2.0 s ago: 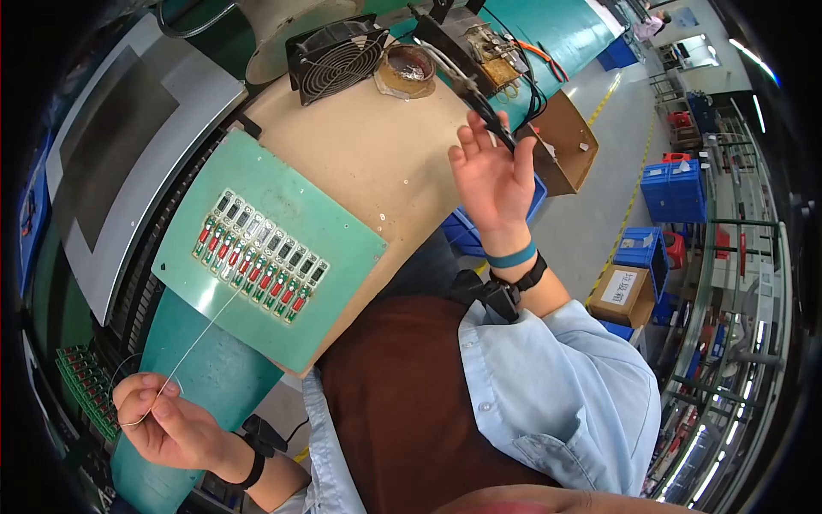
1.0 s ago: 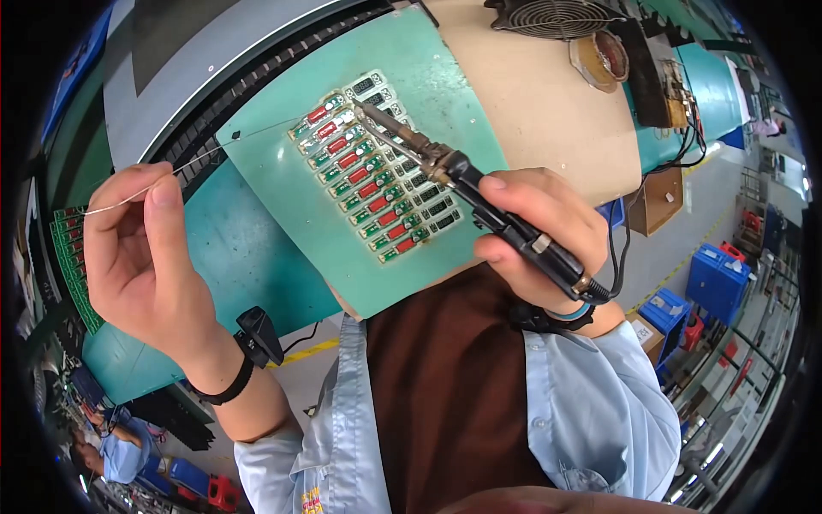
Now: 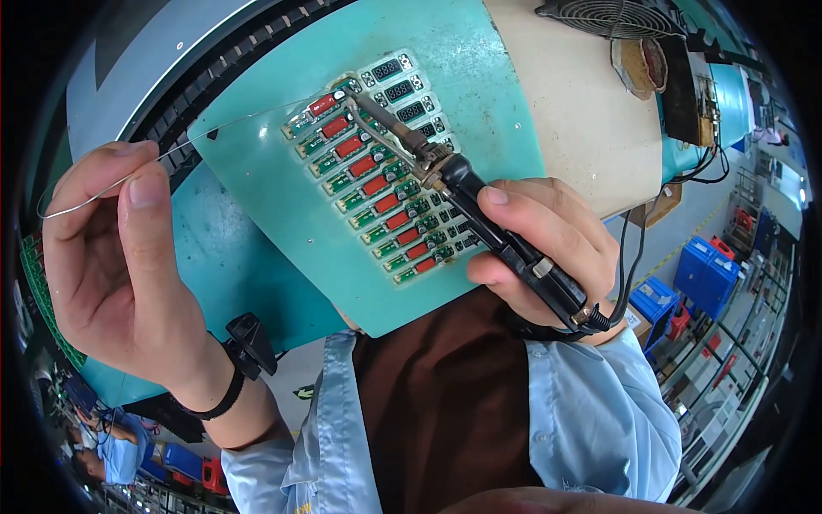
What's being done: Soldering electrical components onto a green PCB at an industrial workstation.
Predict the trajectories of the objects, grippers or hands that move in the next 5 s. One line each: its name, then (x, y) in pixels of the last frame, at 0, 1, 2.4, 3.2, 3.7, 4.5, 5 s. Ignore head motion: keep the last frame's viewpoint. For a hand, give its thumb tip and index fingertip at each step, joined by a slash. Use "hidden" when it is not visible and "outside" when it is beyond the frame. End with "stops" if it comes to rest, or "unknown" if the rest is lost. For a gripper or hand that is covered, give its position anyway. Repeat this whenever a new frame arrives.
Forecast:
black-handled soldering iron: (456, 178) (457, 180) (470, 180) (462, 185) (465, 182) (497, 195) (473, 192)
thin silver solder wire: (157, 159) (152, 163) (139, 144) (151, 149) (167, 136) (171, 140) (170, 133)
left hand: (140, 176)/(125, 151) (124, 183)/(123, 151) (108, 165)/(110, 138) (124, 170)/(124, 151) (147, 145)/(133, 124) (142, 164)/(145, 142) (156, 153)/(138, 128)

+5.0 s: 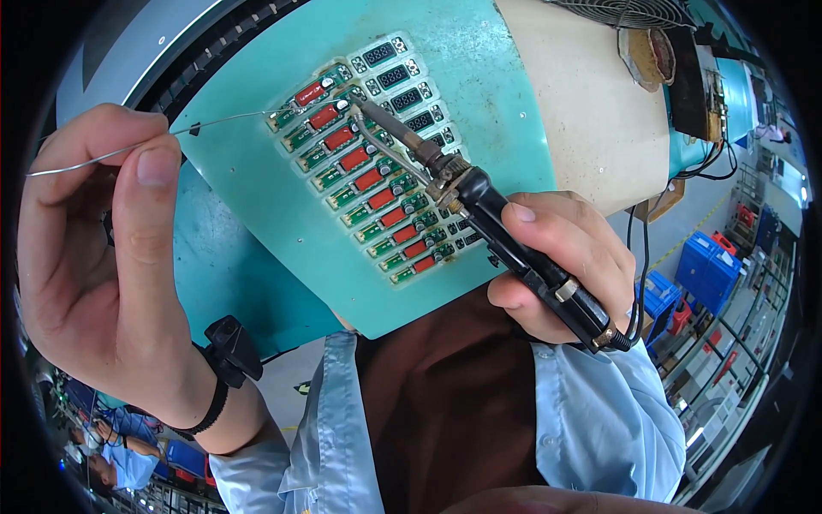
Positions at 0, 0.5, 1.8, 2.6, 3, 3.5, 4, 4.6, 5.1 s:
black-handled soldering iron: (473, 193) (475, 193) (479, 209) (497, 217) (506, 221) (489, 231) (486, 232) (556, 232) (659, 143)
thin silver solder wire: (169, 134) (186, 124) hidden (216, 137) (199, 167) (238, 159) (252, 155) (151, 232) (136, 282)
left hand: (155, 154)/(137, 128) (170, 149)/(177, 109) unknown

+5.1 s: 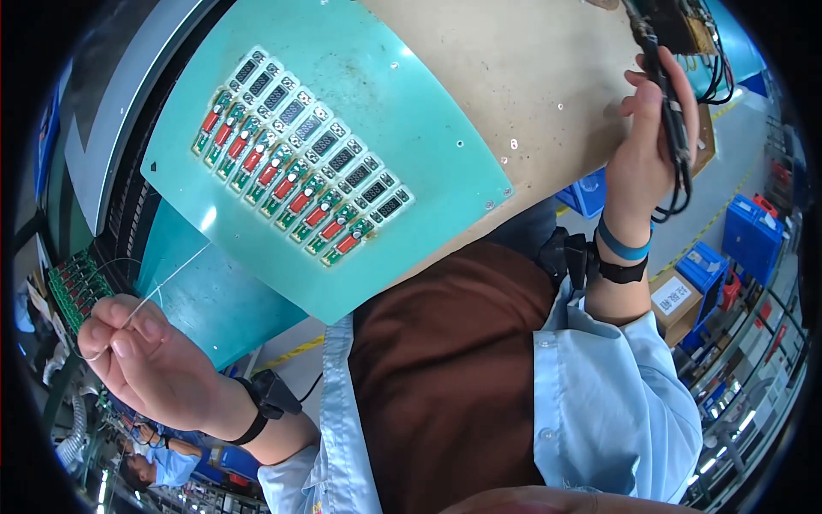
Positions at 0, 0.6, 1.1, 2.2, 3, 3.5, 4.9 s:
black-handled soldering iron: (659, 80) (412, 161) (465, 221) (403, 220) (437, 222) (432, 237) (426, 233)
thin silver solder wire: (144, 301) (307, 321) (160, 346) (164, 267) (148, 286) (175, 283) (183, 267)
left hand: (113, 341)/(106, 323) (294, 331)/(248, 315) (155, 375)/(138, 351) (147, 284)/(141, 263) (137, 302)/(131, 276) (159, 301)/(153, 275) (166, 281)/(159, 259)
right hand: (655, 92)/(666, 60) (443, 256)/(447, 259) (472, 302)/(481, 255) (432, 307)/(422, 239) (456, 319)/(455, 253) (463, 314)/(451, 265) (451, 324)/(446, 260)

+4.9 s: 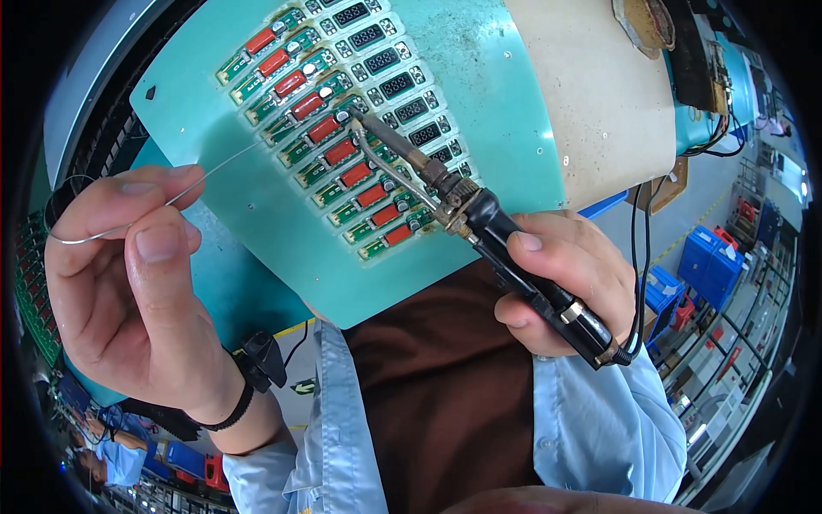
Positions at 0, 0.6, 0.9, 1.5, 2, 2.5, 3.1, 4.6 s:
black-handled soldering iron: (482, 212) (496, 236) (488, 232) (486, 232) (501, 243) (486, 252) (488, 248) hidden
thin silver solder wire: (169, 203) (194, 226) (198, 223) (199, 220) (176, 251) (216, 244) (236, 226) (263, 241)
left hand: (142, 219)/(139, 187) (165, 248)/(164, 213) (173, 244)/(171, 214) (171, 239)/(169, 209) (162, 272)/(155, 235) (194, 257)/(190, 228) (210, 240)/(206, 206) (236, 251)/(233, 223)
right hand: (488, 313)/(510, 242) (497, 319)/(521, 265) (492, 319)/(511, 263) (487, 322)/(509, 261) (495, 327)/(520, 277) (488, 328)/(509, 279) (489, 328)/(509, 276) unknown

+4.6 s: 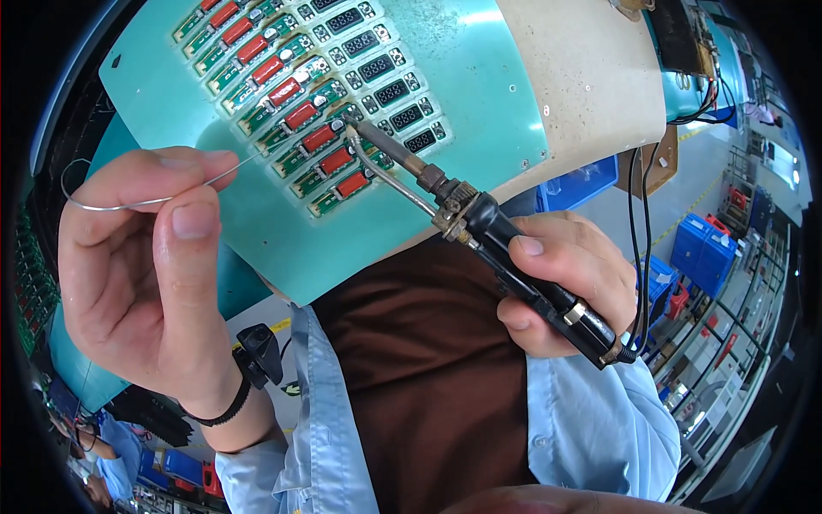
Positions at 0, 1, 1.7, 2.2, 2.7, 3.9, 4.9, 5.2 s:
black-handled soldering iron: hidden (488, 256) (485, 255) (499, 261) (491, 269) (498, 264) (660, 61) outside
thin silver solder wire: (205, 184) (217, 215) (236, 195) (213, 220) hidden (238, 211) (108, 301) (129, 356)
left hand: (174, 194)/(174, 163) (197, 230)/(184, 192) (221, 202)/(209, 171) (197, 231)/(185, 198) unknown

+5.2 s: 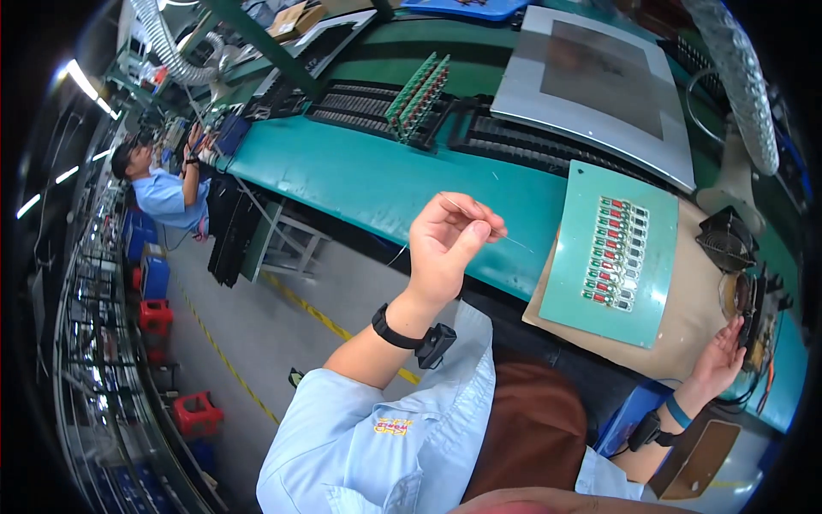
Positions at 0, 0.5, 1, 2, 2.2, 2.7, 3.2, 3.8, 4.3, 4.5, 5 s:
thin silver solder wire: (506, 238) (577, 288) (591, 310) (515, 187) (489, 187) (528, 244) (530, 269) (453, 201) (519, 202) (530, 183) (564, 252)
green PCB fixture with orange lid: (613, 253) (613, 253) (613, 253) (608, 257) (611, 263) (660, 282) (628, 313) (614, 277) (602, 245) (610, 243) (606, 231)
left hand: (482, 223)/(474, 212) (550, 276)/(546, 264) (570, 299)/(574, 292) (561, 253)/(560, 236) (562, 264)/(563, 235) (578, 307)/(607, 299) (567, 348)/(611, 321) (540, 284)/(532, 203) (538, 256)/(534, 201) (548, 249)/(545, 203) (555, 268)/(558, 256)
right hand: (741, 346)/(742, 325) (650, 320)/(645, 300) (592, 332)/(595, 334) (649, 303)/(656, 280) (648, 317)/(659, 290) (696, 328)/(702, 285) (679, 362)/(666, 330) (668, 332)/(667, 307) (656, 294)/(656, 271) (662, 290)/(665, 272) (638, 299)/(645, 286)

